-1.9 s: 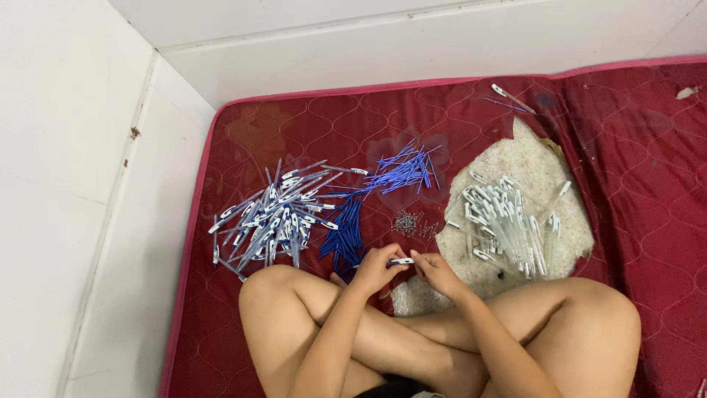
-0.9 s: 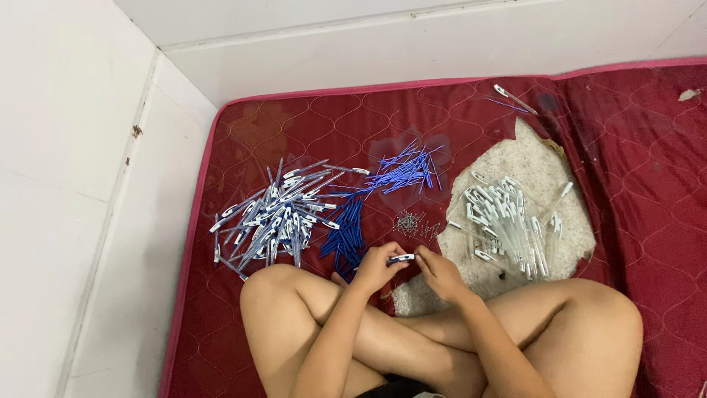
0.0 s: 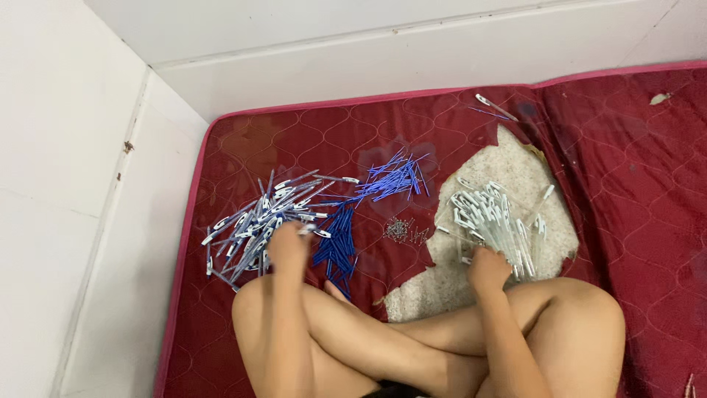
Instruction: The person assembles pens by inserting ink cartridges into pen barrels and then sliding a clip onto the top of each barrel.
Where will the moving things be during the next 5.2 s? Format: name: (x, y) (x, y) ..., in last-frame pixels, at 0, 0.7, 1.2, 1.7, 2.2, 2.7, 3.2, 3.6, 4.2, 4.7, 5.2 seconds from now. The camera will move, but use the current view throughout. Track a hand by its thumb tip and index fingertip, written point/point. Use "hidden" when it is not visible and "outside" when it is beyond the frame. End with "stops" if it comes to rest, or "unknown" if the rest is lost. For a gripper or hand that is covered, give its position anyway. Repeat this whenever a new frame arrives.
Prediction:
clear pen barrel with white clip: hidden (386, 260) (378, 260) (385, 254) (384, 254) (366, 243) (377, 252) (383, 247) (387, 251) (344, 240) (351, 241)
thin blue ink cartridge: hidden hidden hidden hidden hidden hidden hidden (416, 206) (407, 226) (344, 223) (354, 221)
left hand: (310, 236)/(304, 230) (387, 250)/(392, 254) (385, 244)/(391, 255) (398, 250)/(397, 244) (392, 248)/(396, 243) (374, 233)/(381, 235) (389, 239)/(391, 235) (390, 240)/(394, 235) (397, 247)/(398, 239) (347, 228)/(352, 225) (353, 228)/(354, 226)
right hand: (472, 261)/(476, 258) (394, 264)/(393, 256) (409, 242)/(407, 240) (407, 241)/(405, 239) (396, 246)/(394, 238) (406, 206)/(396, 193) (407, 204)/(403, 205) (425, 198)/(424, 194) (413, 219)/(411, 209) (357, 283)/(357, 270) (352, 289)/(358, 281)

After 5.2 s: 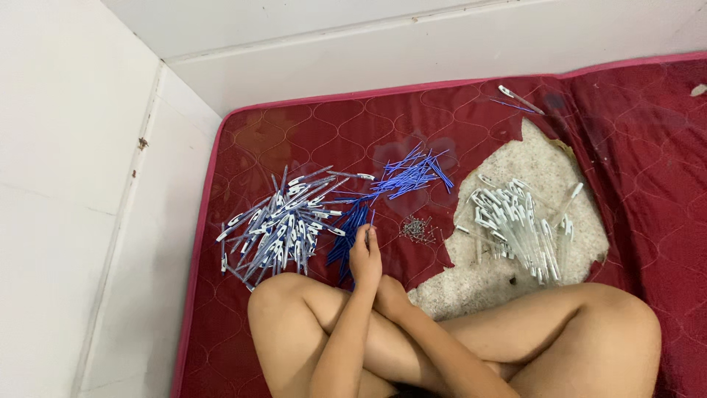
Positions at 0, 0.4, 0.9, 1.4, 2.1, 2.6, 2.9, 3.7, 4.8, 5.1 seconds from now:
clear pen barrel with white clip: (368, 241) (373, 241) (405, 260) (405, 261) (405, 262) (404, 261) (409, 266) (410, 264) (288, 215) hidden
thin blue ink cartridge: (371, 220) (377, 223) (428, 250) (424, 251) (425, 253) (425, 253) (422, 263) hidden hidden hidden
dark blue pen plunger: hidden hidden (455, 238) (444, 243) (445, 239) (439, 248) (436, 259) (428, 263) hidden hidden
clear pen barrel with white clip: (472, 233) (472, 233) (472, 233) (472, 233) (472, 233) (472, 233) (472, 233) (472, 233) (474, 239) (452, 234)
left hand: (371, 228)/(371, 225) (376, 231)/(377, 227) (422, 255)/(423, 251) (421, 256)/(422, 254) (421, 258)/(420, 256) (419, 258)/(420, 255) (421, 267)/(423, 263) (424, 271)/(422, 259) (301, 218)/(290, 213) (324, 216)/(304, 215)
right hand: (368, 288)/(374, 280) (377, 278)/(383, 272) (455, 236)/(455, 242) (446, 239)/(444, 245) (448, 241)/(439, 236) (446, 248)/(436, 242) (447, 256)/(436, 250) (425, 262)/(419, 261) (475, 242)/(474, 237) (450, 238)/(452, 233)

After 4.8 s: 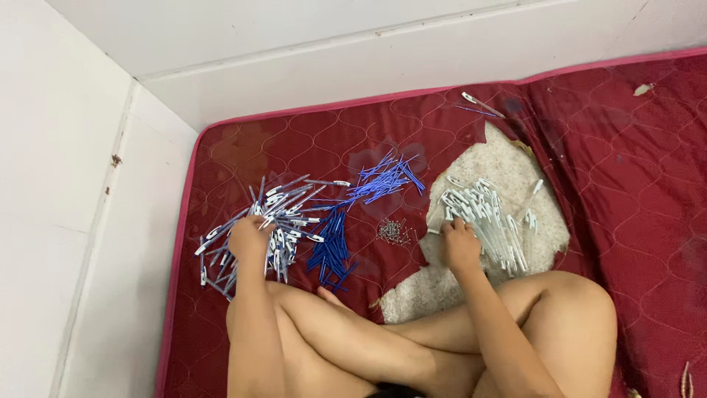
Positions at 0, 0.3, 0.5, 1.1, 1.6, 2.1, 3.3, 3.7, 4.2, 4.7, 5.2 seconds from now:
clear pen barrel with white clip: (442, 234) (420, 230) (368, 258) (362, 258) (366, 257) (367, 257) (355, 254) (356, 253) (362, 255) (364, 255) (367, 257)
thin blue ink cartridge: hidden hidden hidden hidden hidden hidden (411, 180) (432, 184) (397, 237) stops
left hand: (276, 225)/(265, 221) (297, 221)/(278, 221) (370, 253)/(369, 263) (375, 253)/(378, 249) (378, 256)/(380, 250) (379, 256)/(380, 251) (369, 244)/(372, 246) (365, 243)/(371, 244) (372, 245)/(379, 245) (376, 246)/(381, 246) (378, 248)/(383, 248)
right hand: (444, 237)/(443, 232) (419, 235)/(421, 230) (369, 266)/(370, 259) (412, 234)/(411, 228) (386, 243)/(384, 237) (377, 245)/(373, 244) (419, 194)/(417, 193) (446, 191)/(440, 185) (420, 228)/(410, 229) (422, 230)/(413, 231) (420, 233)/(410, 235)

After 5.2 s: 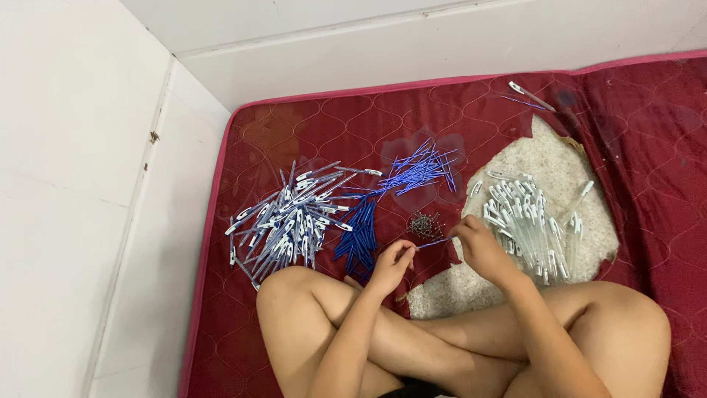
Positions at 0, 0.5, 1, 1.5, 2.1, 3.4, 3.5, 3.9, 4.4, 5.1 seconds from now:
clear pen barrel with white clip: (402, 256) (403, 254) (359, 245) (373, 242) (391, 250) (397, 255) (398, 254) (408, 255) (411, 258) (410, 263)
thin blue ink cartridge: (434, 243) (419, 235) (357, 220) (385, 218) (407, 234) (417, 241) (414, 243) hidden hidden hidden
dark blue pen plunger: hidden hidden (369, 228) (405, 215) (428, 216) (435, 227) (429, 232) (426, 249) (427, 254) hidden
left hand: (413, 247)/(418, 248) (413, 244)/(419, 246) (356, 230)/(369, 238) (382, 229)/(388, 227) (401, 239)/(408, 245) (411, 244)/(416, 251) (412, 246)/(416, 249) (419, 256)/(419, 249) (423, 262)/(418, 257) (423, 270)/(421, 259)
right hand: (460, 235)/(449, 237) (418, 232)/(412, 221) (378, 233)/(362, 228) (410, 207)/(409, 202) (436, 209)/(430, 207) (440, 219)/(436, 212) (432, 225)/(428, 220) (429, 247)/(428, 239) (429, 250)/(423, 248) (422, 255)/(426, 266)

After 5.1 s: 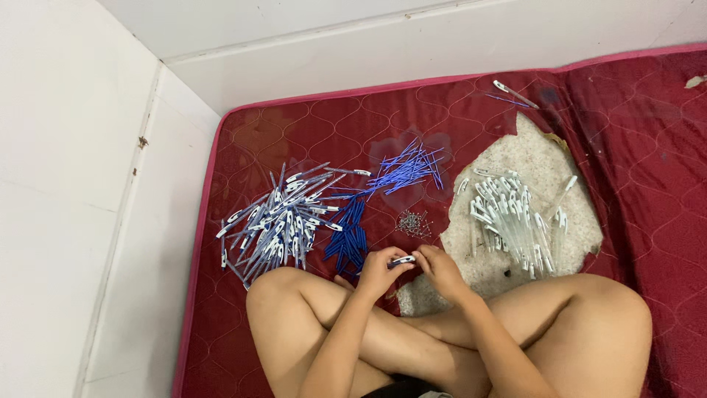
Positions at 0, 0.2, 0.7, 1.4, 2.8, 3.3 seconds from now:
clear pen barrel with white clip: (400, 261) (400, 261) (320, 220) hidden hidden hidden
left hand: (413, 267)/(410, 257) (413, 268)/(410, 257) (330, 223)/(322, 217) (371, 235)/(354, 232) (402, 247)/(400, 235) (396, 246)/(394, 244)
right hand: (412, 252)/(417, 264) (412, 251)/(419, 270) (467, 244)/(483, 241) (396, 273)/(395, 268) (413, 235)/(411, 232) (405, 241)/(405, 238)

